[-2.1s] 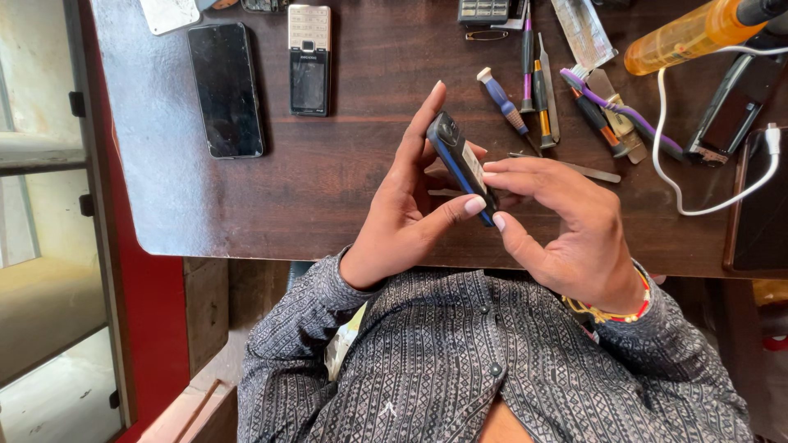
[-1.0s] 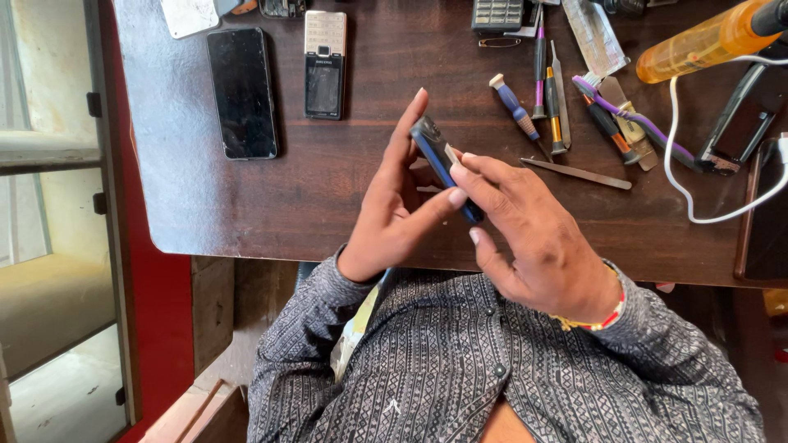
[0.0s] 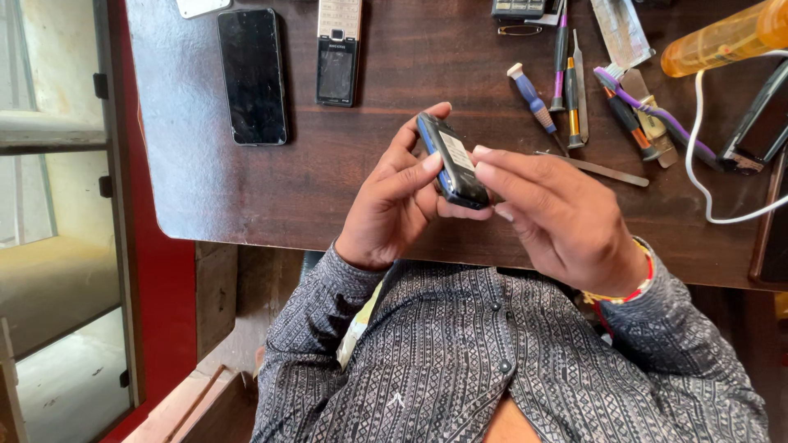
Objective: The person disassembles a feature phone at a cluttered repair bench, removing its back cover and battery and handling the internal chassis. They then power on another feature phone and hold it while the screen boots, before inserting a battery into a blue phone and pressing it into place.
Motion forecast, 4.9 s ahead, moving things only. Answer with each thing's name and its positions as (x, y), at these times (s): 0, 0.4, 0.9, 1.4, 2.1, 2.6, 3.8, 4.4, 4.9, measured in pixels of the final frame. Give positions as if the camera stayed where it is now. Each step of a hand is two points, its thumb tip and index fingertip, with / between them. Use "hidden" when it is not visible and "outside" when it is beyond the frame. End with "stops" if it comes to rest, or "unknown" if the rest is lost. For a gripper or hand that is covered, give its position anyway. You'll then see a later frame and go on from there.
blue feature phone: (448, 164) (455, 174) (467, 192) (458, 169) (509, 189) (520, 173) (523, 183) (524, 191) (526, 192)
black phone back cover: (458, 160) (465, 167) (491, 160) (509, 94) stops
black phone battery: (766, 129) (766, 129) (766, 129) (766, 129) (766, 129) (780, 127) (521, 202) stops
left hand: (429, 157)/(443, 109) (435, 162)/(455, 118) (451, 195)/(461, 120) (434, 188)/(457, 112) (491, 205)/(527, 163) (490, 182)/(535, 140) (491, 197)/(520, 148) (493, 208)/(524, 166) (505, 209)/(528, 177)
right hand: (493, 207)/(482, 168) (493, 217)/(477, 167) (525, 205)/(504, 160) (565, 151)/(586, 95) outside (738, 151)/outside (550, 190)/(561, 174) (540, 191)/(553, 164) (542, 187)/(553, 164)

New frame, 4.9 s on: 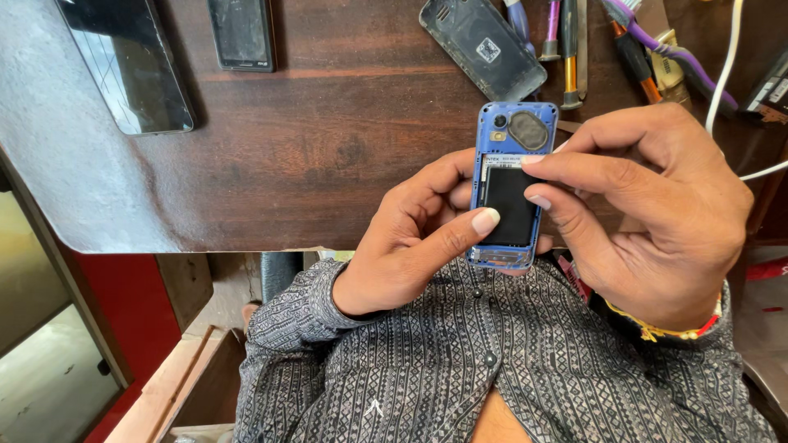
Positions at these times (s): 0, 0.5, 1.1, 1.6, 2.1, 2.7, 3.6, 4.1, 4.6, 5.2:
blue feature phone: (510, 186) (502, 183) (501, 183) (497, 182) (497, 181) (480, 173) (480, 187) (473, 185) stops
black phone battery: (510, 206) (503, 200) (500, 204) (494, 202) (495, 202) (480, 190) (496, 193) (492, 191) (483, 202) (473, 203)
left hand: (484, 213)/(510, 162) (480, 208)/(507, 159) (472, 216)/(498, 157) (468, 212)/(493, 152) (465, 211)/(490, 150) (456, 202)/(479, 137) (451, 216)/(472, 160) (448, 212)/(467, 154) (449, 217)/(467, 158) (442, 217)/(463, 159)
right hand: (530, 180)/(545, 156) (524, 179)/(537, 148) (521, 186)/(539, 151) (516, 186)/(535, 147) (516, 189)/(536, 151) (490, 201)/(505, 145) (526, 168)/(527, 154) (519, 163)/(521, 154) (513, 178)/(517, 165) (492, 184)/(504, 164)

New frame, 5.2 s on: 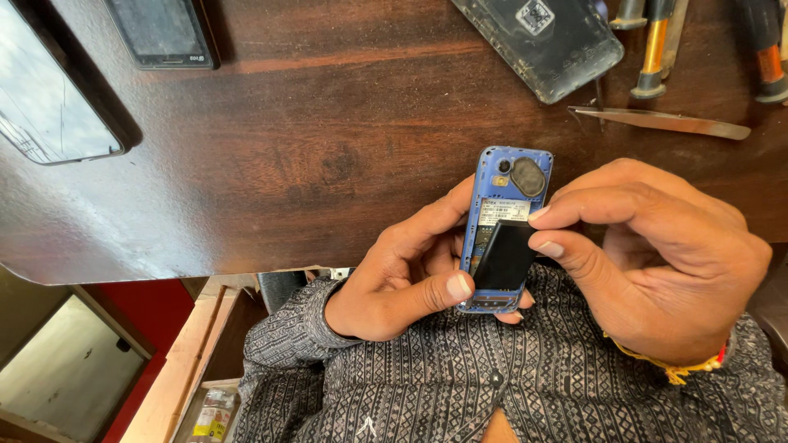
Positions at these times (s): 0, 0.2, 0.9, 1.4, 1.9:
black phone battery: (506, 255) (503, 253) (498, 239) (498, 247) (497, 248)
right hand: (533, 230)/(552, 206) (531, 230)/(549, 204) (519, 231)/(534, 194) (517, 240)/(529, 201) (518, 241)/(529, 203)

